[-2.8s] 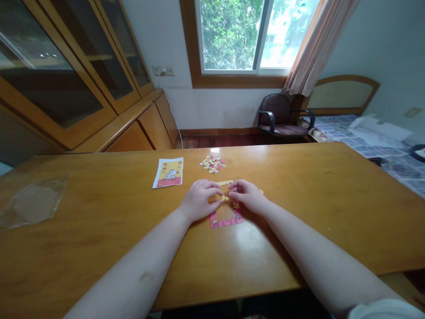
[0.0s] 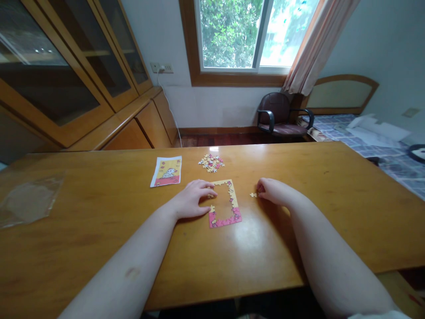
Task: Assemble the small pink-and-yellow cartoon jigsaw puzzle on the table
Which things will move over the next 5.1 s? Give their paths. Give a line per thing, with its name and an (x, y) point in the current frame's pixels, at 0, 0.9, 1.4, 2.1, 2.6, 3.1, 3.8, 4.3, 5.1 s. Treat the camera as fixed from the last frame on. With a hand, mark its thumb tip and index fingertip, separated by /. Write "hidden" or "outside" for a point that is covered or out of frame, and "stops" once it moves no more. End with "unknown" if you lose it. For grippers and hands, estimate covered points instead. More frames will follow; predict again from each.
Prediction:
yellow jigsaw edge piece: (258, 191) (251, 184) (226, 194) (211, 197) (211, 200) (211, 199) (212, 199) hidden hidden
yellow jigsaw edge piece: (253, 195) (253, 195) hidden hidden hidden hidden (251, 196) (248, 195) (223, 196)
left hand: (208, 207)/(216, 198) (214, 199)/(220, 192) (221, 198)/(224, 192) (207, 199)/(208, 197) (207, 200)/(208, 200) (207, 200)/(209, 198) (210, 196)/(212, 195) (208, 205)/(215, 201) (219, 199)/(219, 197)
right hand: (262, 195)/(258, 192) (249, 186)/(252, 185) (227, 195)/(230, 189) (230, 190)/(233, 187) (233, 189)/(234, 187) (237, 186)/(237, 185) (255, 198)/(251, 196) (256, 200)/(249, 200) (225, 198)/(228, 195)

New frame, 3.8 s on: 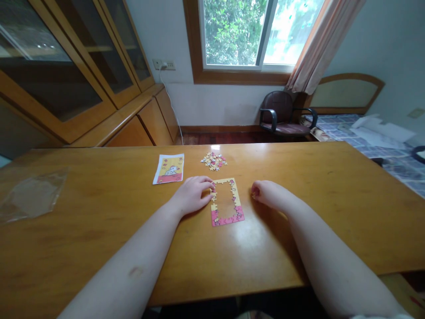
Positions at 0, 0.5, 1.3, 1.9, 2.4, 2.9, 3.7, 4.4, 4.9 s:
yellow jigsaw edge piece: (253, 195) (251, 193) (225, 194) (216, 196) (214, 201) stops
left hand: (212, 195)/(215, 193) (211, 203)/(217, 199) (222, 197)/(222, 195) (214, 198)/(214, 196) (211, 201)/(211, 200) (209, 202)/(209, 201) (206, 199)/(211, 204) (217, 214)/(223, 185) (216, 214)/(220, 185)
right hand: (257, 197)/(253, 195) (258, 199)/(251, 199) (227, 196)/(231, 193) (230, 191)/(230, 188) (224, 217)/(218, 208) (223, 226)/(216, 209) (223, 223)/(217, 207) (235, 206)/(232, 179) (236, 212)/(229, 184)

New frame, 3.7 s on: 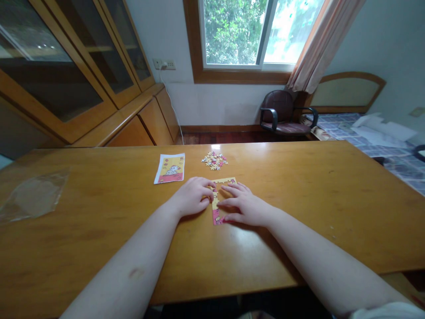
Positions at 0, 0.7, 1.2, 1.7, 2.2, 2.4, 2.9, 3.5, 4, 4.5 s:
left hand: (207, 199)/(212, 203) (218, 213)/(224, 184) (217, 213)/(221, 184) (218, 200)/(218, 180) (215, 189)/(215, 178) (204, 173)/(203, 175) (204, 161)/(203, 168) (210, 171)/(216, 167) (211, 172)/(216, 169) (212, 172)/(213, 172)
right hand: (224, 222)/(218, 206) (236, 205)/(233, 178) (237, 211)/(230, 183) (233, 195)/(230, 179) (241, 178)/(240, 173) (246, 168)/(245, 170) (237, 159)/(234, 157) (224, 166)/(221, 165) (227, 161)/(227, 167) (223, 170)/(217, 168)

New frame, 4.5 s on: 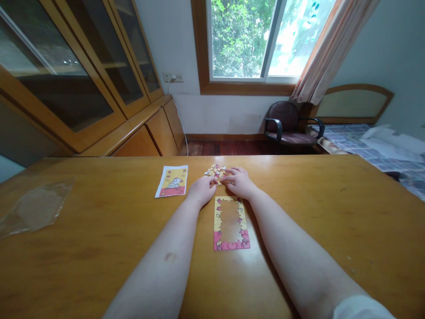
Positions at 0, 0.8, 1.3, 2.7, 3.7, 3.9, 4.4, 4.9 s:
left hand: (215, 185)/(217, 185) (212, 183)/(215, 183) (215, 186)/(220, 188) (214, 183)/(217, 182) (212, 184)/(218, 182) (215, 186)/(221, 183) (217, 186)/(216, 174) (217, 186)/(217, 177)
right hand: (227, 183)/(220, 181) (232, 179)/(225, 179) (231, 179)/(225, 178) (227, 181)/(221, 178) (231, 179)/(226, 182) (230, 182)/(224, 186) (232, 179)/(226, 181) (235, 174)/(231, 173)

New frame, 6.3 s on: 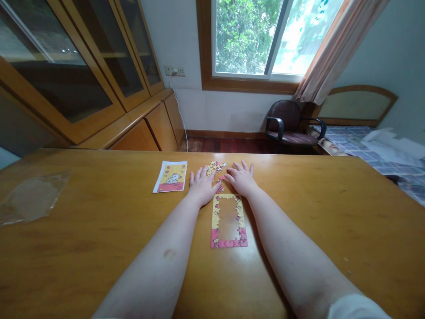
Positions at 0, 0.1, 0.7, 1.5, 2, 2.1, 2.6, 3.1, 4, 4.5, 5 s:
left hand: (221, 182)/(215, 171) (221, 182)/(215, 170) (223, 185)/(220, 174) (221, 183)/(220, 173) (206, 178)/(212, 176) (206, 179)/(211, 174) (208, 178)/(210, 172) (208, 176)/(209, 171) (210, 176)/(209, 170) (207, 178)/(212, 176) (204, 180)/(205, 171)
right hand: (224, 175)/(227, 170) (223, 175)/(227, 166) (225, 171)/(222, 173) (233, 165)/(229, 173) (243, 159)/(238, 173) (243, 159)/(237, 173) (245, 158)/(239, 169) (239, 162)/(235, 167) (235, 164)/(233, 174) (241, 162)/(238, 169) (222, 175)/(219, 176)

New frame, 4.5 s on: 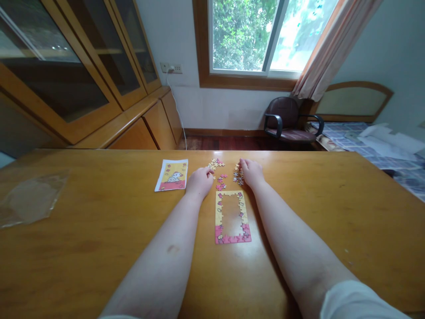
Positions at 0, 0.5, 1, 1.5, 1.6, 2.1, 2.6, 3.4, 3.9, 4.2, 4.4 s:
left hand: (208, 175)/(213, 174) (205, 177)/(206, 169) (207, 175)/(205, 166) (204, 176)/(205, 170) (205, 177)/(208, 171) (211, 178)/(215, 174) (210, 179)/(218, 174) (212, 178)/(219, 178) (210, 178)/(217, 173) stops
right hand: (241, 159)/(238, 167) (223, 172)/(220, 173) (218, 176)/(219, 170) (218, 176)/(222, 168) (218, 176)/(222, 166) (219, 176)/(221, 166) (232, 164)/(229, 172) (236, 161)/(233, 172) (231, 166)/(228, 171) (232, 165)/(230, 167) (233, 164)/(231, 163)

